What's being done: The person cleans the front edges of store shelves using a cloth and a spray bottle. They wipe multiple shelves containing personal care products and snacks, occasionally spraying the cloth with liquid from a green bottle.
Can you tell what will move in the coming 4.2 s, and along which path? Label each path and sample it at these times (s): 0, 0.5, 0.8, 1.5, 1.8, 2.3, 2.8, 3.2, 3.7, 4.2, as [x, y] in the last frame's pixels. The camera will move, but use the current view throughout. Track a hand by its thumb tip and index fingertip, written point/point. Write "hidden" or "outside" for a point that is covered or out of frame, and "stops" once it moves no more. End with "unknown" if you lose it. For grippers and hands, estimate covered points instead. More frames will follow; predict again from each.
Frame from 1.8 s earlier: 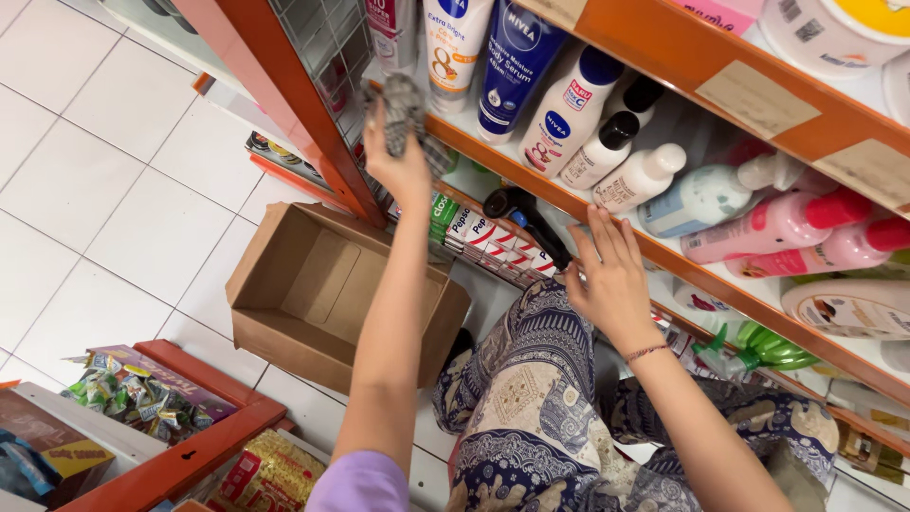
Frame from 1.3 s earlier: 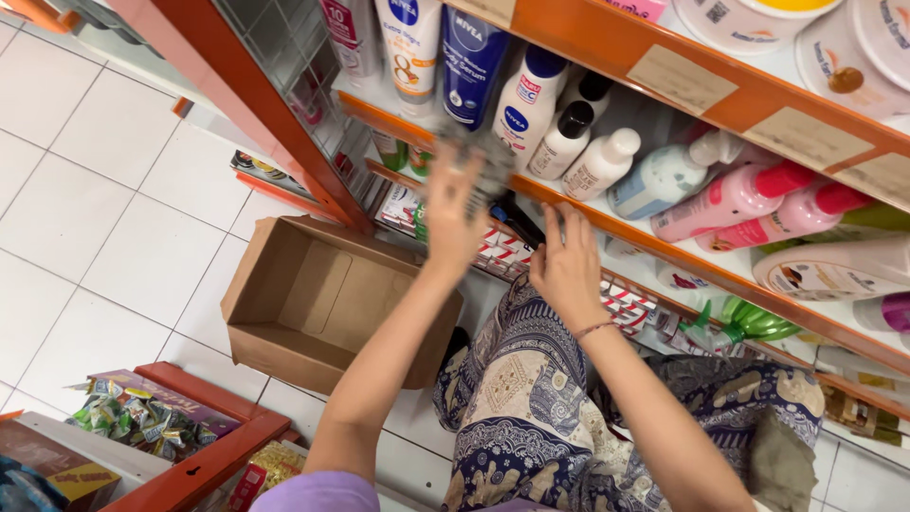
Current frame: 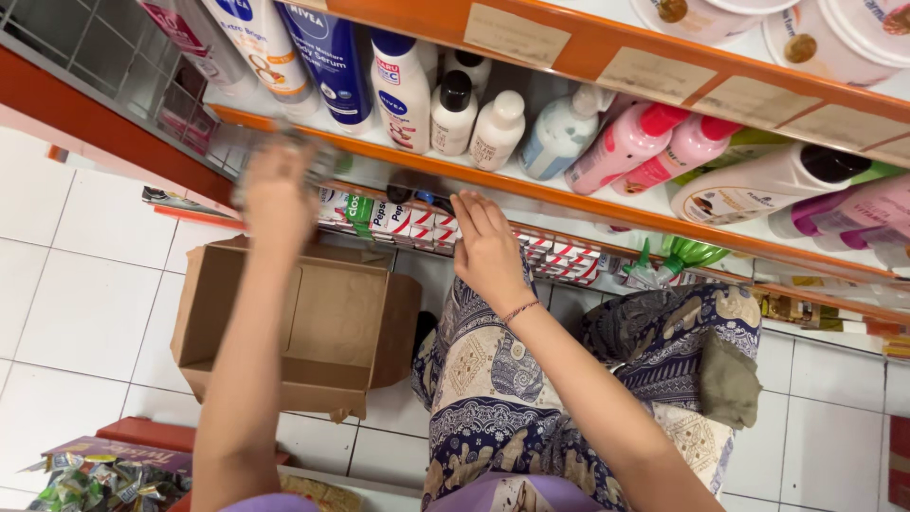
grey checked cloth: [284, 164] [429, 201] [536, 221] [732, 272] [798, 289] [881, 306] [765, 254] [838, 269] [717, 240] [545, 203]
left hand: [307, 187]/[313, 143] [457, 231]/[467, 180] [549, 247]/[581, 205] [743, 279]/[781, 259] [810, 296]/[848, 282] [860, 324]/outside [763, 296]/[812, 278] [834, 303]/[888, 285] [722, 277]/[769, 272] [559, 232]/[598, 224]
right hand: [466, 243]/[456, 196] [496, 245]/[486, 208] [621, 278]/[622, 251] [841, 376]/[864, 358] [879, 404]/[906, 389] [889, 412]/outside [874, 390]/[890, 376] [877, 381]/[889, 366] [820, 341]/[828, 325] [696, 298]/[698, 281]

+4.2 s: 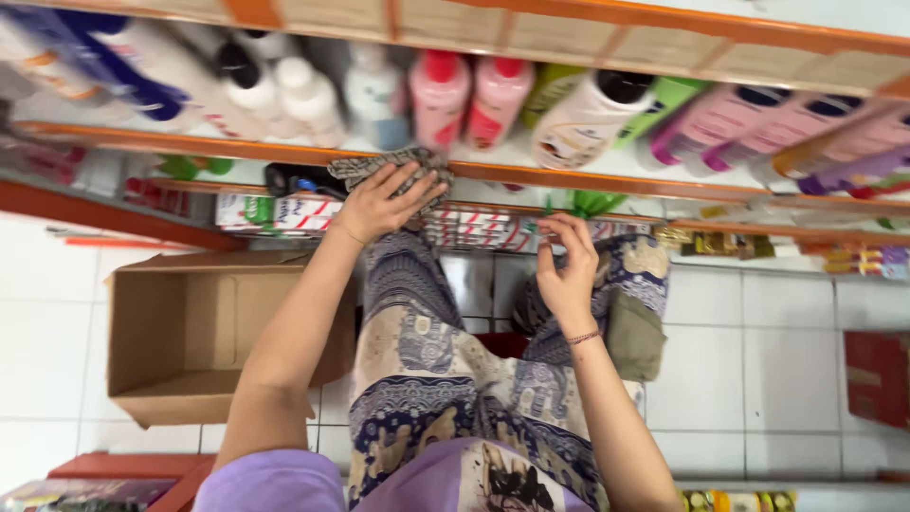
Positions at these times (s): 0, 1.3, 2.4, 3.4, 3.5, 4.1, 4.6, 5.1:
grey checked cloth: [391, 174] [116, 166] outside [227, 98] [272, 96] [538, 109] [756, 138] outside
left hand: [416, 200]/[446, 185] [142, 184]/[83, 154] [5, 116]/outside [284, 110]/[266, 29] [320, 107]/[311, 31] [591, 131]/[628, 49] [815, 150]/[909, 83] outside
right hand: [546, 241]/[541, 224] [278, 248]/[254, 233] [244, 141]/[249, 30] [346, 166]/[360, 80] [379, 175]/[403, 103] [588, 216]/[642, 173] [732, 265]/[812, 239] [812, 293]/[898, 277]

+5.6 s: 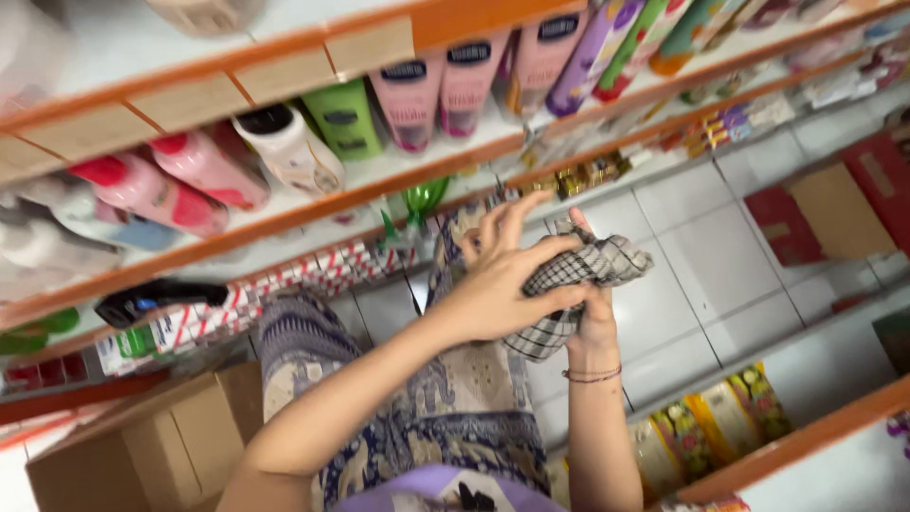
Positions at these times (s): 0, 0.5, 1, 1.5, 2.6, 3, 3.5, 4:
grey checked cloth: [572, 287] [565, 323] [583, 325] [562, 325] [367, 376] [300, 401] [316, 385] [320, 365]
olive green cloth: [481, 303] [487, 301] [538, 330] [514, 346] [331, 398] [262, 428] [277, 407] [280, 385]
green spray bottle: [419, 203] [419, 203] [419, 203] [419, 203] [311, 327] [254, 378] [275, 361] [284, 339]
black barcode scanner: [156, 299] [156, 299] [156, 299] [156, 299] [156, 299] [156, 299] [178, 308] [166, 328]
left hand: [573, 297]/[571, 245] [470, 283]/[452, 260] [547, 322]/[552, 289] [397, 230]/[404, 235] [303, 342]/[284, 355] [203, 316]/[201, 324] [217, 295]/[231, 302] [211, 341]/[225, 345]
right hand: [594, 282]/[577, 219] [571, 311]/[567, 264] [598, 293]/[556, 265] [561, 310]/[533, 273] [357, 389]/[331, 307] [284, 421]/[264, 334] [301, 402]/[284, 320] [304, 379]/[293, 298]

